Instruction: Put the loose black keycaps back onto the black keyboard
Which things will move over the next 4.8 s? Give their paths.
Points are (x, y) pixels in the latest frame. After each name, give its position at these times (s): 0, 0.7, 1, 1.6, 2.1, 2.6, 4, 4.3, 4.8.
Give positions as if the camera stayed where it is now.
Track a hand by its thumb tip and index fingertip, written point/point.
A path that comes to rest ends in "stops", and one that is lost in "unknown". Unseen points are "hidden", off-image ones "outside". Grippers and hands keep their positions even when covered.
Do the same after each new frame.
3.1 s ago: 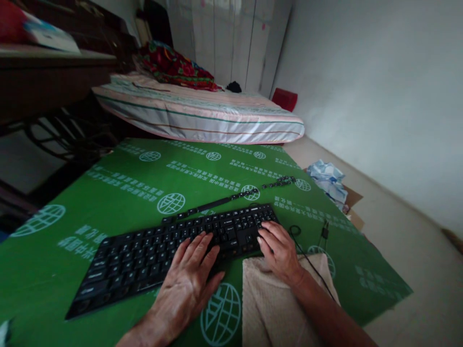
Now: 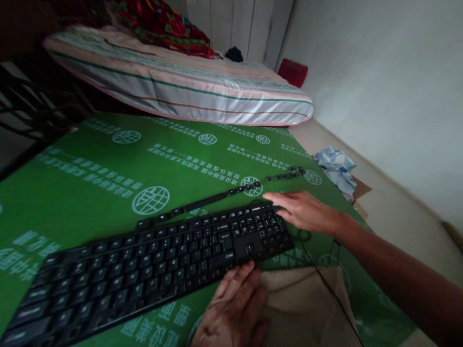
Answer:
black keycap: (270, 185) (262, 276) (249, 303) (254, 314) (269, 275) (270, 244) (272, 241) (272, 242) (272, 247)
left hand: (267, 317)/(266, 290) (258, 312)/(264, 291) (261, 310)/(263, 288) (264, 336)/(262, 289) stops
right hand: (281, 211)/(262, 197) (271, 276)/(250, 251) (261, 318)/(245, 300) (260, 322)/(250, 319) (272, 281)/(268, 277) (272, 247)/(269, 247) stops

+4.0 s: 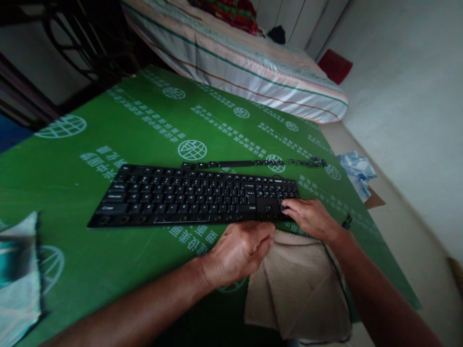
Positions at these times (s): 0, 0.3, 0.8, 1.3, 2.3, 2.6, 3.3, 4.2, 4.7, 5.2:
right hand: (285, 211)/(281, 210) (286, 210)/(281, 210) (285, 210)/(281, 211) (285, 217)/(283, 206) (288, 219)/(285, 209) (286, 219)/(281, 209) (287, 218)/(287, 205) (290, 215)/(294, 200) (296, 212)/(297, 198) (310, 186)/(305, 181)

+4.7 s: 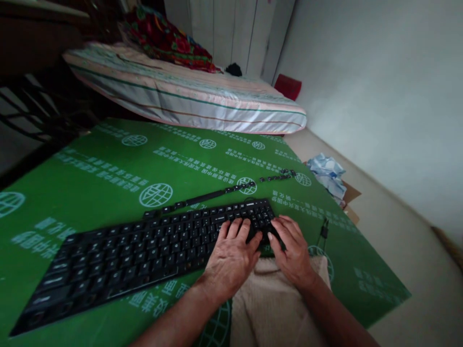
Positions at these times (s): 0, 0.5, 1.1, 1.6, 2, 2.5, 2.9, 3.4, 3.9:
black keycap: hidden hidden (281, 171) (280, 171) (279, 172) (267, 218) (269, 266) stops
right hand: (274, 236)/(270, 222) (281, 206)/(276, 202) (283, 173)/(279, 172) (282, 174)/(279, 174) (275, 171)/(274, 166) (269, 214)/(268, 220) (267, 270)/(271, 279) (270, 269)/(262, 261) (271, 268)/(264, 261)

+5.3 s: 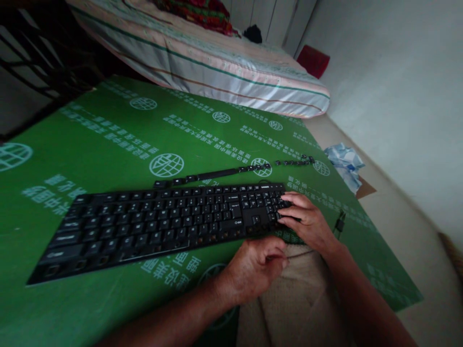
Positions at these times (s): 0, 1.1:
left hand: (290, 264)/(291, 262) (274, 235)/(281, 215)

